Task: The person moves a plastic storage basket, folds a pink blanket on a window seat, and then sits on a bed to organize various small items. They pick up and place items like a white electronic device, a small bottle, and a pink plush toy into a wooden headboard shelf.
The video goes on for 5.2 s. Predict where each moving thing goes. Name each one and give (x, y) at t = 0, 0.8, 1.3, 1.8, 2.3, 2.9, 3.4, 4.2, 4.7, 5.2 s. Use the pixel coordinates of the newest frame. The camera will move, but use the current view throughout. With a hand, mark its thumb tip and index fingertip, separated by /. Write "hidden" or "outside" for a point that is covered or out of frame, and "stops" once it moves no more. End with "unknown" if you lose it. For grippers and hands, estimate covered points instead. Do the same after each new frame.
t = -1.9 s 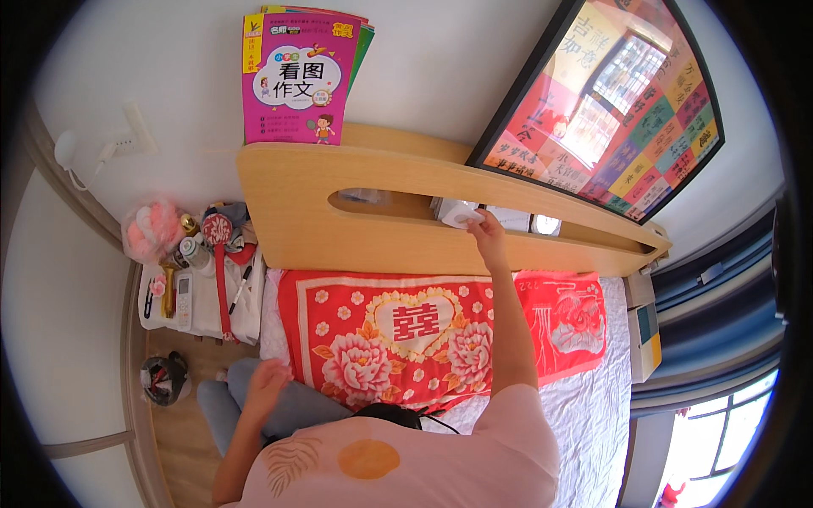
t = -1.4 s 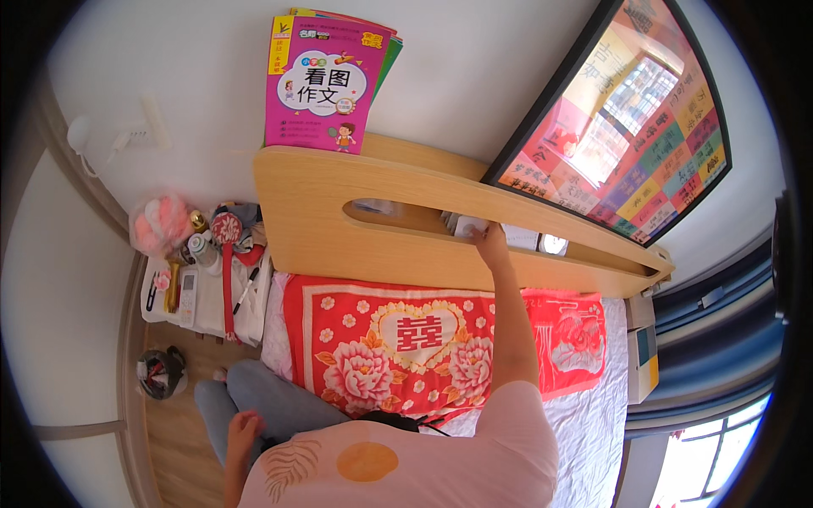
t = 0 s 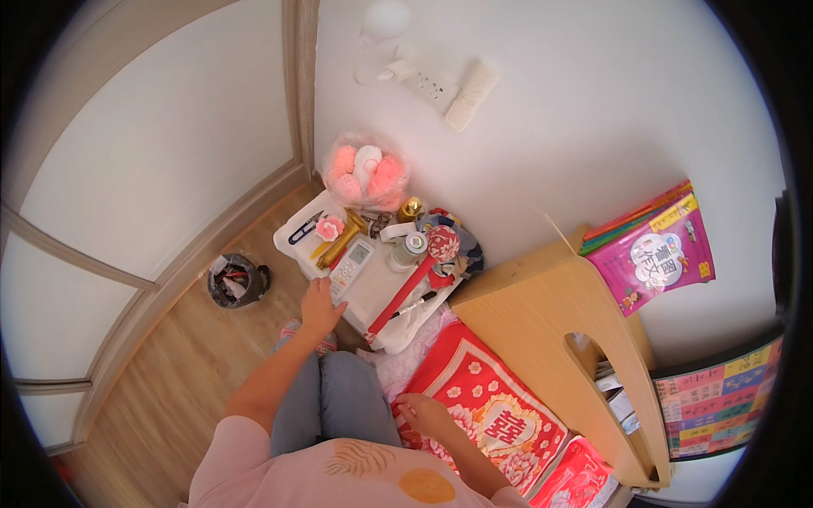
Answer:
red long-handled massage paddle: (414, 279) (414, 279) (415, 278) (425, 346) (408, 386) (416, 294) (408, 284) stops
white digital alarm clock: (396, 230) (396, 230) (396, 230) (396, 230) (396, 230) (396, 230) (396, 230) (402, 236) (417, 201) (407, 358)
left hand: (341, 302)/(330, 281) (328, 263)/(322, 251) (340, 290)/(338, 267) (343, 310)/(343, 302) (416, 301)/(415, 292) (311, 343)/(312, 339) (310, 354)/(309, 352) (305, 350)/(304, 347) (304, 348)/(303, 344) (401, 376)/(408, 347)
right hand: (403, 407)/(403, 400) (390, 409)/(389, 404) (391, 302)/(402, 299) (389, 375)/(387, 366) (362, 401)/(360, 391) (384, 311)/(388, 310) (396, 299)/(404, 299) (410, 244)/(410, 233) (422, 217)/(419, 200) (421, 384)/(418, 354)

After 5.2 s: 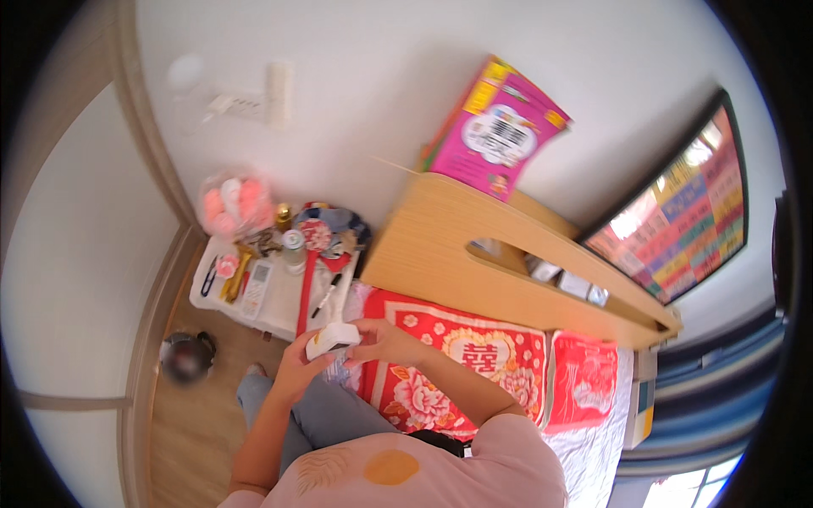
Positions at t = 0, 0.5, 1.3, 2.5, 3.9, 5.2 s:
white digital alarm clock: (333, 339) (395, 357) (418, 375) (512, 383) (529, 402) (489, 407)
small clear plastic packet: (338, 364) (439, 364) (474, 240) hidden hidden hidden
left hand: (332, 356)/(328, 330) (395, 372)/(382, 349) (405, 395)/(398, 371) (465, 392)/(491, 368) (441, 415)/(442, 403) (410, 405)/(385, 363)
right hand: (352, 355)/(337, 331) (451, 359)/(447, 351) (467, 235)/(477, 225) (507, 374)/(499, 347) (502, 370)/(475, 364) (500, 399)/(512, 358)

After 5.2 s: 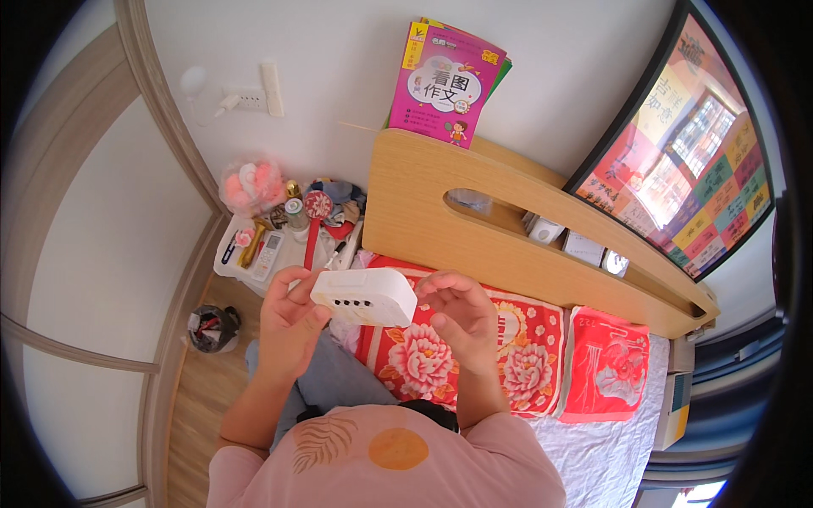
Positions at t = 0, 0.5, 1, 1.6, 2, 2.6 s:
white digital alarm clock: (365, 297) (389, 330) (498, 214) (507, 153) (496, 152) (496, 156)
left hand: (326, 312)/(308, 271) (345, 322)/(354, 295) (341, 316)/(351, 315) (269, 357)/(272, 361) (262, 370)/(263, 381) (266, 382)/(278, 373)
right hand: (429, 326)/(436, 276) (412, 358)/(401, 289) (499, 233)/(511, 200) (508, 164)/(525, 153) (494, 135)/(498, 134) (365, 285)/(354, 275)

